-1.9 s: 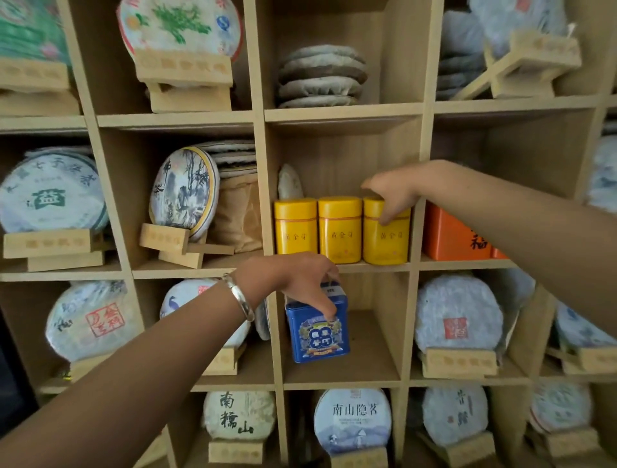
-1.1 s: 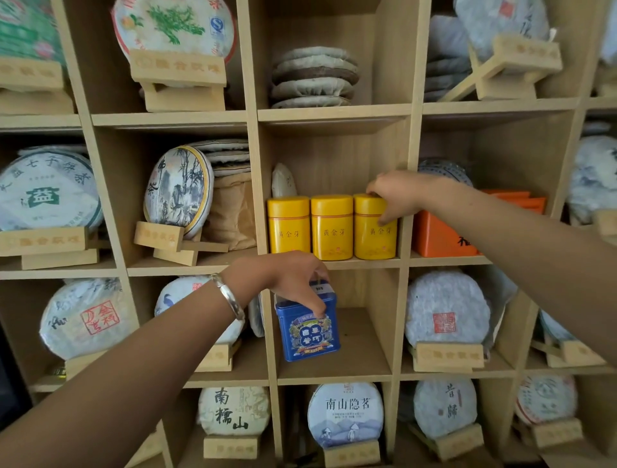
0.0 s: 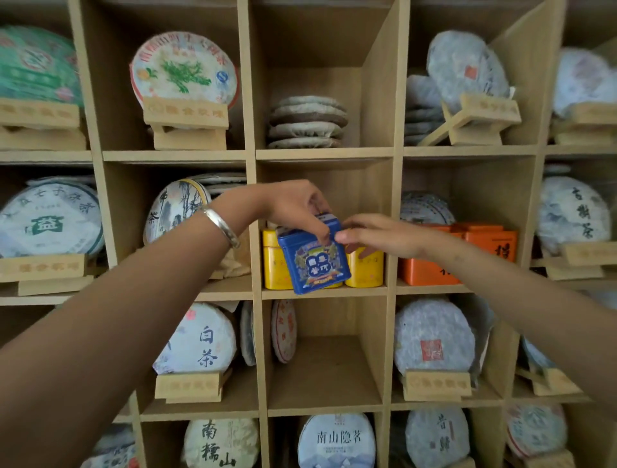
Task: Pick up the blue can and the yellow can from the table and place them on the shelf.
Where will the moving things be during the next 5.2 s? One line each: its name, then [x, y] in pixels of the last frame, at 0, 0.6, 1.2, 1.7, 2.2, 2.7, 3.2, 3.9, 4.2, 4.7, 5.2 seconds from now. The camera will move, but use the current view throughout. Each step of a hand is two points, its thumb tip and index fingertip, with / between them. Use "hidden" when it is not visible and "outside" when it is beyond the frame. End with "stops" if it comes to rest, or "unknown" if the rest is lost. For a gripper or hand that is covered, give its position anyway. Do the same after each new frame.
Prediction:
blue tea can: [314, 257] [321, 210] [321, 199] [321, 206] [322, 206] [321, 206] [317, 203] [319, 206] [318, 202] [325, 206] [322, 206]
left hand: [328, 238]/[330, 221] [311, 206]/[293, 187] [308, 204]/[297, 183] [309, 209]/[297, 193] [308, 211]/[299, 194] [308, 211]/[296, 194] [304, 219]/[301, 203] [309, 210]/[303, 209] [308, 207]/[300, 198] [315, 217]/[300, 196] [311, 220]/[298, 201]
right hand: [333, 239]/[331, 234] [325, 214]/[336, 208] [324, 204]/[329, 202] [324, 212]/[329, 209] [325, 210]/[333, 208] [324, 210]/[332, 209] [329, 219]/[332, 215] [328, 208]/[337, 217] [326, 211]/[337, 205] [334, 216]/[346, 201] [331, 219]/[343, 205]

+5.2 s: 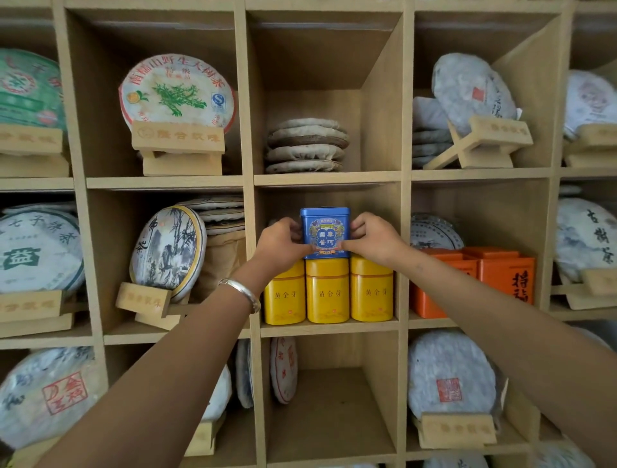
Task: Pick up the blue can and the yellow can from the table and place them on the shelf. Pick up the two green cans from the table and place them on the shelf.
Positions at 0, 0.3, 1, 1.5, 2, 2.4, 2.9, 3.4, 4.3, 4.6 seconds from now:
left hand: [314, 248]/[299, 227] [315, 248]/[299, 227] [293, 275]/[284, 257] [276, 278]/[282, 259] [275, 276]/[284, 256] [281, 280]/[283, 257] [337, 281]/[333, 265] outside unknown
right hand: [335, 247]/[348, 232] [337, 249]/[349, 234] [371, 271]/[366, 236] [381, 278]/[366, 250] [379, 275]/[365, 250] [377, 278]/[366, 251] [407, 288]/[399, 256] outside unknown

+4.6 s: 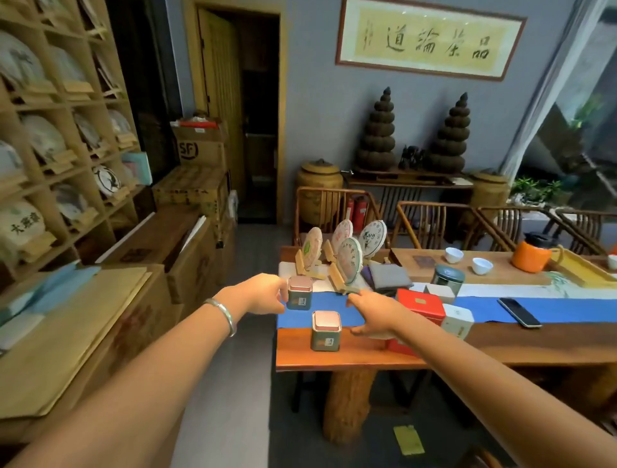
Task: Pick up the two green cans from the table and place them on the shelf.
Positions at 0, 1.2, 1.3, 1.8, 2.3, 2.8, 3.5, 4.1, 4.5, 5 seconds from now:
green can with copper lid: [300, 293] [305, 290] [305, 291] [292, 295] [224, 299] outside hidden hidden hidden hidden
green can with copper lid: [327, 331] [329, 319] [329, 318] [323, 308] [266, 280] outside outside hidden hidden hidden
left hand: [284, 309]/[287, 300] [300, 298]/[306, 272] [301, 296]/[306, 273] [296, 296]/[293, 277] [232, 298]/[212, 274] outside unknown
right hand: [348, 328]/[346, 302] [331, 324]/[330, 303] [331, 323]/[330, 301] [323, 310]/[324, 295] [271, 286]/[263, 265] [6, 283]/outside unknown

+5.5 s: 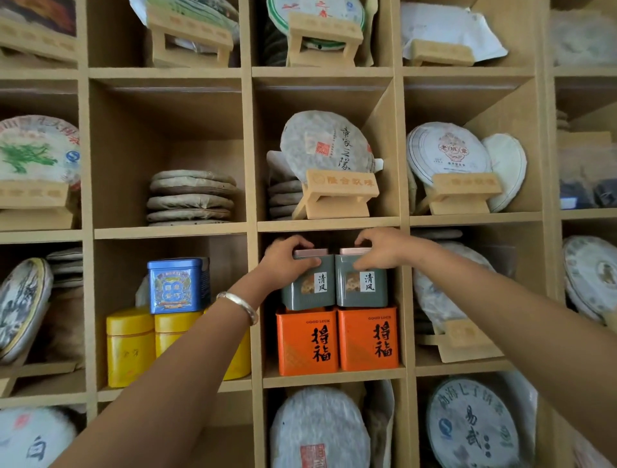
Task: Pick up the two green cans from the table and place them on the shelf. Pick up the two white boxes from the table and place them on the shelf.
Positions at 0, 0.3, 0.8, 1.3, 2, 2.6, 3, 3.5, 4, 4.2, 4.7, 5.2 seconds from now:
left hand: [319, 259]/[312, 247] [311, 258]/[311, 245] [313, 260]/[317, 247] [311, 258]/[315, 246] [312, 258]/[315, 245] [309, 263]/[316, 248] [311, 263]/[316, 247] [306, 272]/[302, 240] [303, 274]/[300, 245] [305, 275]/[300, 239] [309, 269]/[306, 237] [445, 318]/[434, 279]
right hand: [351, 266]/[354, 240] [353, 271]/[353, 240] [354, 275]/[352, 255] [354, 274]/[350, 253] [359, 270]/[352, 241] [362, 268]/[352, 243] [360, 267]/[352, 237] [360, 273]/[357, 237] [363, 272]/[359, 243] [360, 272]/[357, 235] [372, 265]/[369, 230] [539, 331]/[531, 285]

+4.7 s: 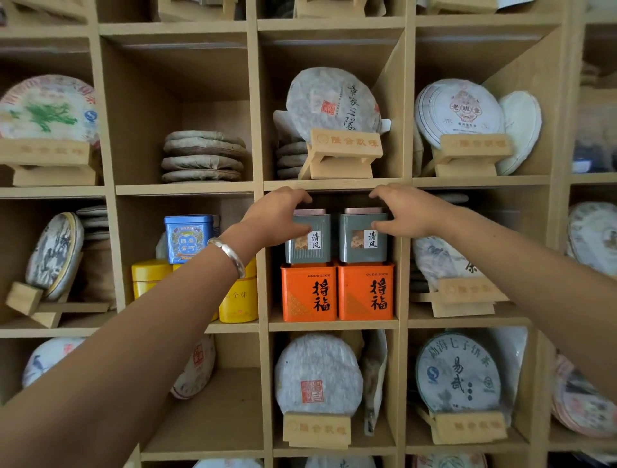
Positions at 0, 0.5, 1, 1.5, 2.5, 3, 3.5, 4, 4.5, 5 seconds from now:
left hand: [311, 227]/[309, 197] [432, 271]/[427, 237] outside unknown
right hand: [371, 224]/[371, 192] [520, 285]/[520, 244] unknown

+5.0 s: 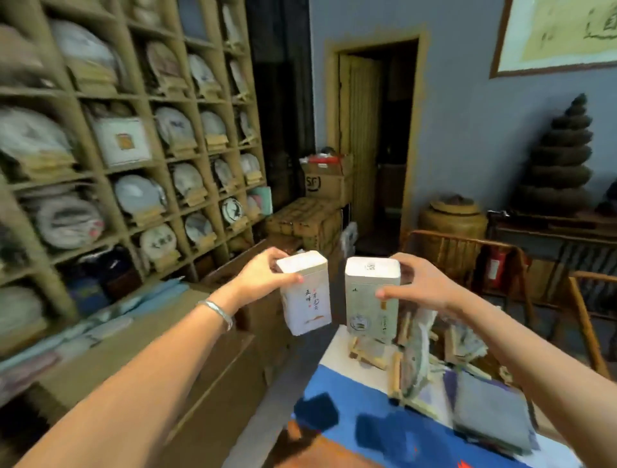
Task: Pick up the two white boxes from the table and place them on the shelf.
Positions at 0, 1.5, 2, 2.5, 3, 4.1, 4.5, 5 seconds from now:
pinkish white tea box: [306, 292] hidden hidden hidden outside outside outside outside
greenish white tea box: [372, 298] outside outside outside outside outside outside outside
right hand: [376, 296]/[379, 272] outside outside outside outside outside outside outside

